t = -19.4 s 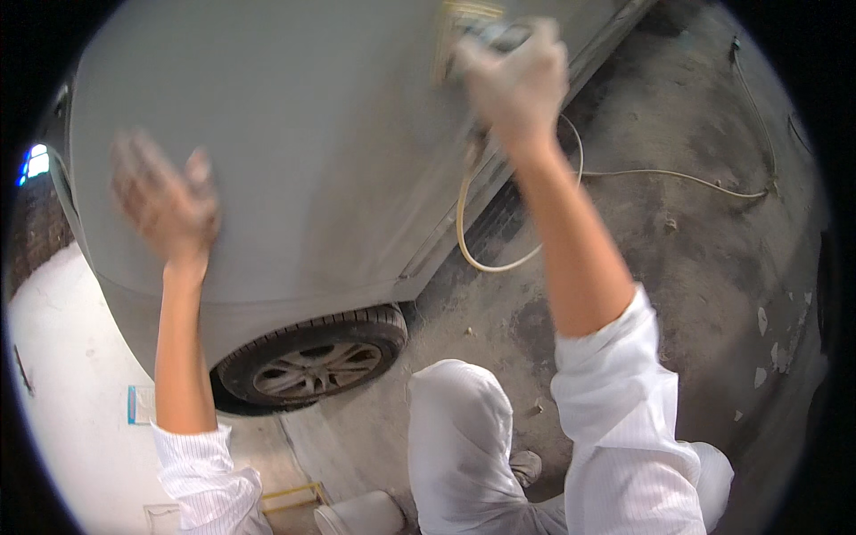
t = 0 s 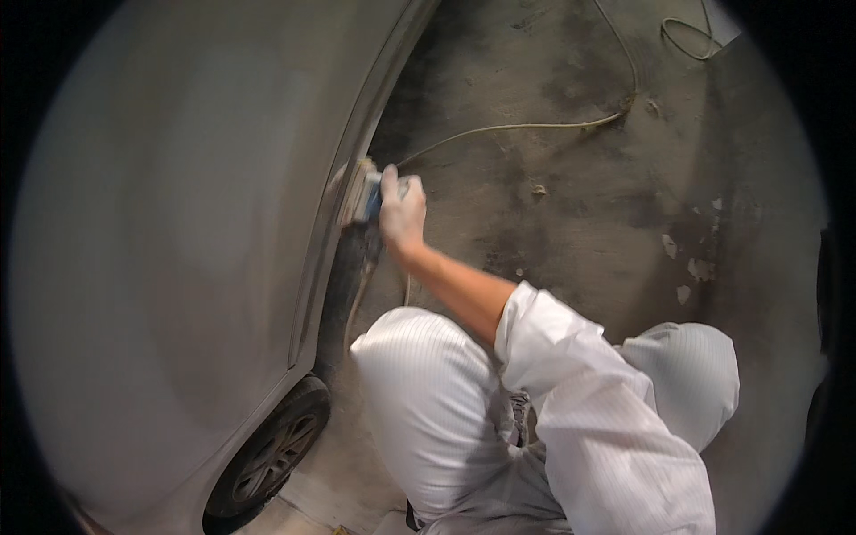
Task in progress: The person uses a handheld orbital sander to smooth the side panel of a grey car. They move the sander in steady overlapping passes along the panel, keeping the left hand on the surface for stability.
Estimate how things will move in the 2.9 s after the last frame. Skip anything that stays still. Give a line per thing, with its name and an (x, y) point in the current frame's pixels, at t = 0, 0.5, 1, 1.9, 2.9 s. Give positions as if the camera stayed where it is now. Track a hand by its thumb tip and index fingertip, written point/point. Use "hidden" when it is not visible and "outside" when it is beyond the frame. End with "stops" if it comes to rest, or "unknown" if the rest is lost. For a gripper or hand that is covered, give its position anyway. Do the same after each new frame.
handheld orbital sander: (366, 195) (410, 64) (366, 150) (353, 190) (364, 213)
right hand: (388, 169)/(390, 192) (438, 41)/(436, 68) (392, 125)/(392, 149) (375, 161)/(373, 184) (380, 184)/(370, 202)

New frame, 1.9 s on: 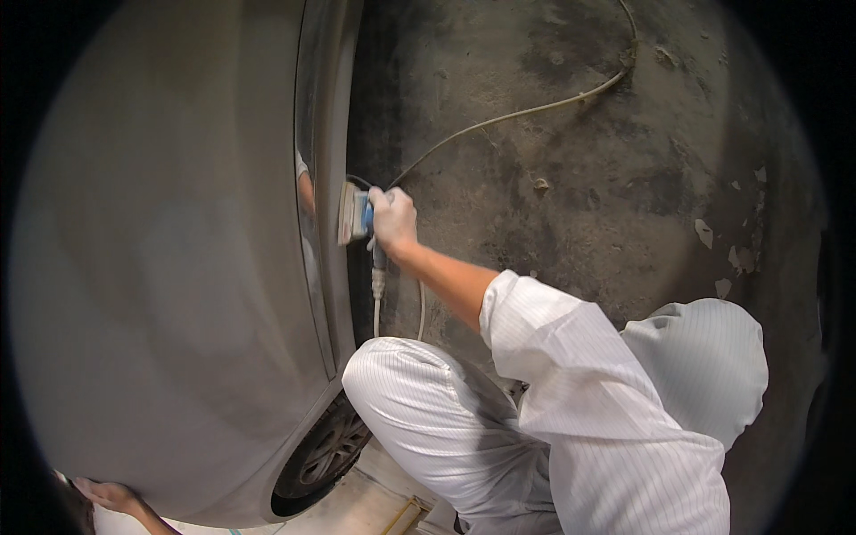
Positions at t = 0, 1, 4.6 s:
handheld orbital sander: (358, 215) (375, 233) (384, 74)
left hand: (85, 483)/(76, 470) (89, 504)/(78, 494) (114, 499)/(98, 498)
right hand: (371, 184)/(379, 203) (383, 204)/(381, 219) (382, 67)/(412, 70)

